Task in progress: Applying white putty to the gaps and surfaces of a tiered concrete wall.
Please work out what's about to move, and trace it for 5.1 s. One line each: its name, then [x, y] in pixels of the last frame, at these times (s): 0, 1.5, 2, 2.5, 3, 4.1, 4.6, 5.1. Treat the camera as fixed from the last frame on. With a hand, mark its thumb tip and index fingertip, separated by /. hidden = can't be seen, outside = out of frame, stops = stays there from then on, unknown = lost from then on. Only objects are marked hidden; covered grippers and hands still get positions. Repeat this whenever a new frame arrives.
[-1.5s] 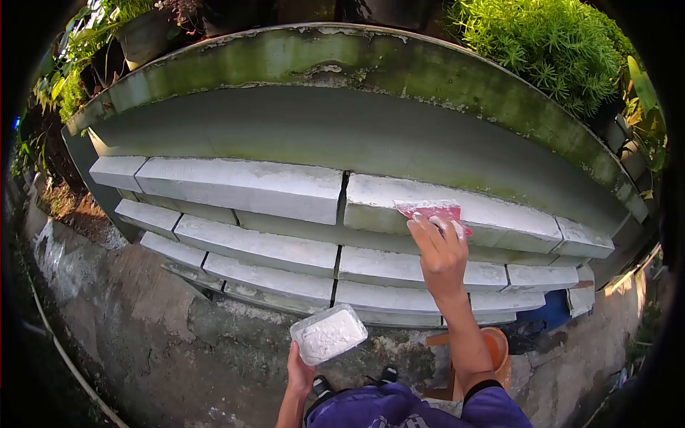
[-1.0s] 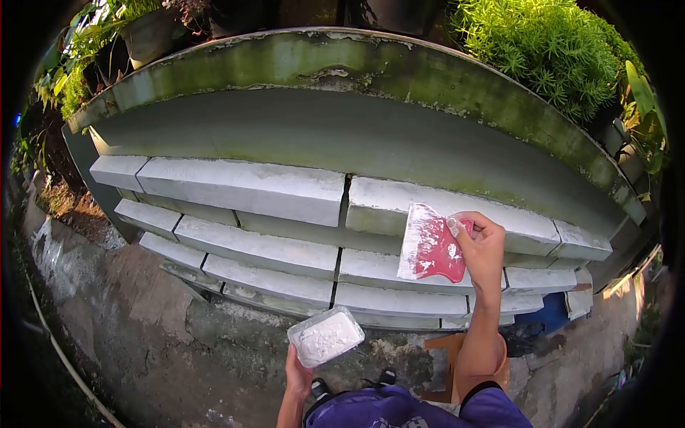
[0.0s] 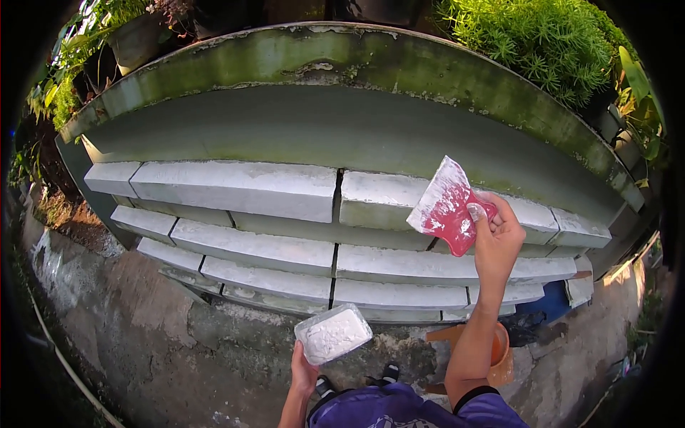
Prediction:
red putty scraper: [447, 208] [424, 216] [426, 208] [397, 207] [404, 216] [427, 218] [401, 193] [378, 208]
clear plastic tub of white putty: [333, 334] hidden [332, 334] [351, 337] [349, 337] hidden [366, 334] [353, 343]
right hand: [477, 208]/[475, 196] [429, 234]/[419, 220] [429, 231]/[420, 216] [393, 229]/[391, 216] [398, 235]/[396, 222] [415, 236]/[418, 224] [386, 220]/[391, 213] [360, 230]/[359, 219]

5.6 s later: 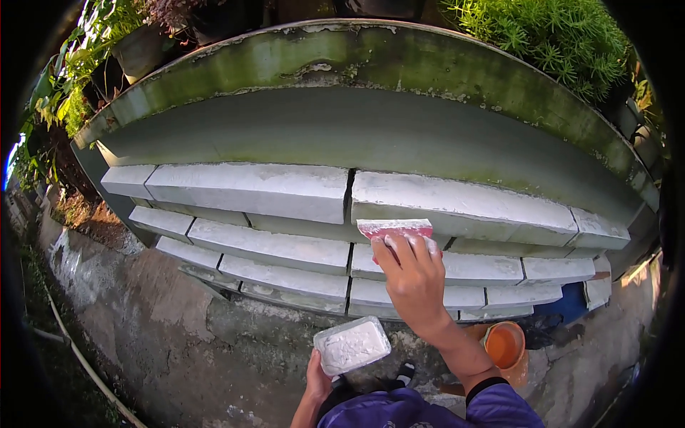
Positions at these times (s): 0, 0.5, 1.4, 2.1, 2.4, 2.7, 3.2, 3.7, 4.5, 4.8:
red putty scraper: [396, 233] [422, 213] [516, 220] [573, 225] [582, 230] [582, 236] [583, 225] [576, 228] [578, 215] [578, 218]
clear plastic tub of white putty: [352, 346] [354, 341] [391, 335] [416, 330] [424, 330] [427, 329] [430, 326] [431, 325] [426, 323] [423, 322]
left hand: [315, 350]/[327, 341] [316, 341]/[334, 334] [354, 333]/[369, 327] [384, 329]/[396, 322] [394, 329]/[403, 323] [398, 329]/[407, 322] [402, 326]/[411, 320] [402, 324]/[412, 318] [397, 322]/[407, 317] [394, 321]/[404, 316]
right hand: [378, 252]/[380, 238] [399, 243]/[401, 226] [500, 244]/[506, 230] [571, 245]/[570, 233] [579, 250]/[578, 237] [578, 252]/[579, 239] [579, 246]/[580, 233] [573, 246]/[574, 235] [575, 231]/[574, 219] [577, 234]/[575, 222]

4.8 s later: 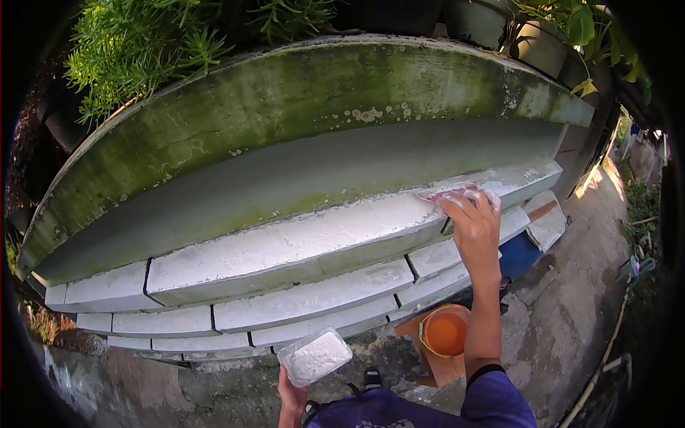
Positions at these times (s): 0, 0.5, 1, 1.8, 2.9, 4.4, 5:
red putty scraper: [449, 195] [423, 197] [391, 204] [371, 263] [314, 353] [307, 360] [307, 366]
clear plastic tub of white putty: [315, 356] [314, 358] [301, 364] [303, 363] [295, 367] [309, 373] [311, 375]
left hand: [278, 366]/[295, 355] [277, 367]/[293, 356] [267, 374]/[282, 362] [269, 373]/[281, 362] [266, 369]/[276, 356] [274, 372]/[285, 359] [275, 372]/[287, 360]
right hand: [456, 217]/[444, 204] [434, 215]/[421, 205] [406, 221]/[390, 212] [388, 290]/[379, 287] [327, 352]/[326, 344] [307, 351]/[304, 343] [304, 357]/[303, 350]

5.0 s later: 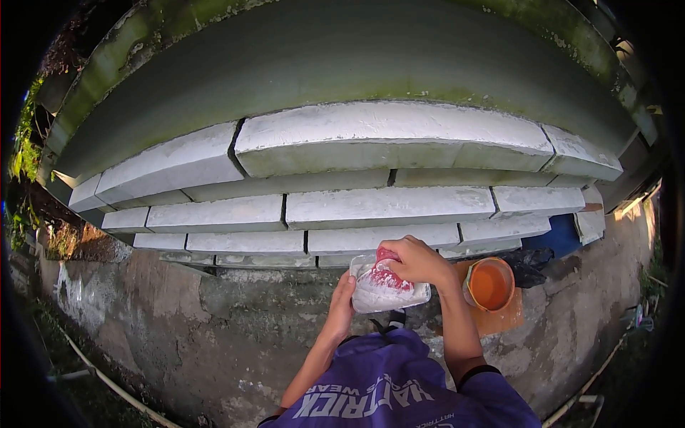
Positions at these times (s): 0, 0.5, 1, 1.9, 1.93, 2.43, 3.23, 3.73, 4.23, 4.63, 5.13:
red putty scraper: [387, 274] [390, 269] [392, 268] [392, 261] [392, 260] [406, 250] [342, 108] [332, 102] [261, 119] [299, 95] [435, 104]
clear plastic tub of white putty: [385, 286] [384, 287] [371, 282] [370, 281] [370, 281] [360, 281] [351, 288] [346, 286] stops
left hand: [349, 277]/[359, 267] [344, 282]/[354, 271] [332, 284]/[341, 272] unknown
right hand: [388, 262]/[386, 255] [396, 252]/[389, 249] [406, 256]/[400, 249] [406, 264]/[404, 257] [407, 262]/[406, 255] [421, 260]/[425, 237] [370, 117]/[349, 107] [367, 115]/[344, 103] [286, 123]/[274, 122] [335, 100]/[315, 93] [470, 116]/[453, 104]

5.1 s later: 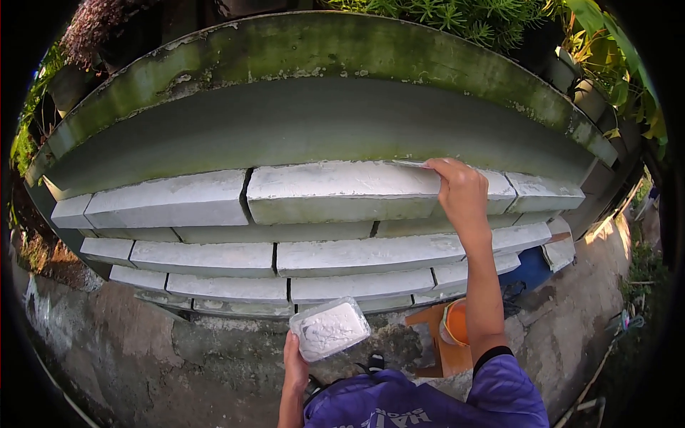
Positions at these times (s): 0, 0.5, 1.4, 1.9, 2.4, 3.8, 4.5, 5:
red putty scraper: [417, 165] [430, 169] [484, 174] [490, 180] [447, 164] [405, 172] [409, 168] [392, 174]
clear plastic tub of white putty: [330, 328] [337, 331] [344, 330] [346, 328] [345, 329] [328, 336] stops
left hand: [292, 335]/[300, 323] [298, 335]/[308, 325] [306, 333]/[316, 324] [308, 330]/[319, 321] [310, 332]/[319, 323] [293, 342]/[301, 331] stops
right hand: [445, 173]/[432, 164] [453, 180]/[441, 172] [500, 188]/[490, 176] [508, 190]/[499, 179] [468, 180]/[456, 169] [417, 185]/[403, 174] [420, 186]/[405, 174] [408, 191]/[392, 176]

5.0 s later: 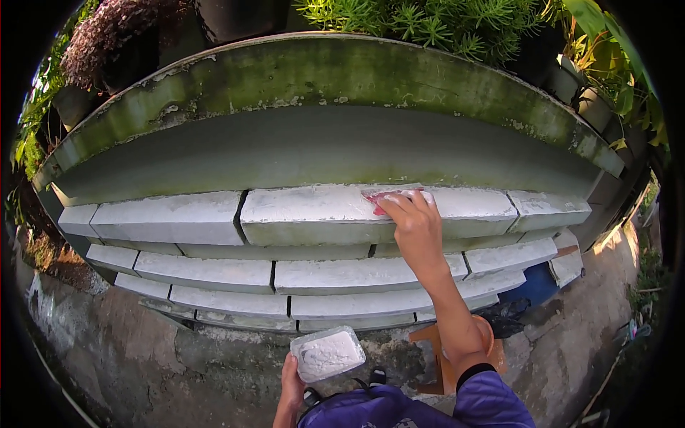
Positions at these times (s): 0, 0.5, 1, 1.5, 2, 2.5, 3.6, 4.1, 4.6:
red putty scraper: [387, 197] [335, 195] [331, 208] [336, 205] [335, 202] [288, 193] [292, 199] [284, 215] [293, 206]
clear plastic tub of white putty: [327, 354] [326, 355] [315, 357] [313, 359] [310, 361] [304, 363] hidden [288, 367] [286, 364]
left hand: [291, 357]/[300, 347] [288, 359]/[299, 349] [280, 362]/[288, 352] [279, 365]/[287, 355] [276, 367]/[284, 357] [269, 369]/[277, 359] unknown
right hand: [403, 214]/[387, 200] [352, 205]/[334, 198] [351, 219]/[330, 210] [350, 223]/[329, 208] [339, 228]/[325, 212] [296, 212]/[276, 200] [307, 208]/[288, 199] [293, 234]/[275, 222] [303, 226]/[285, 212]

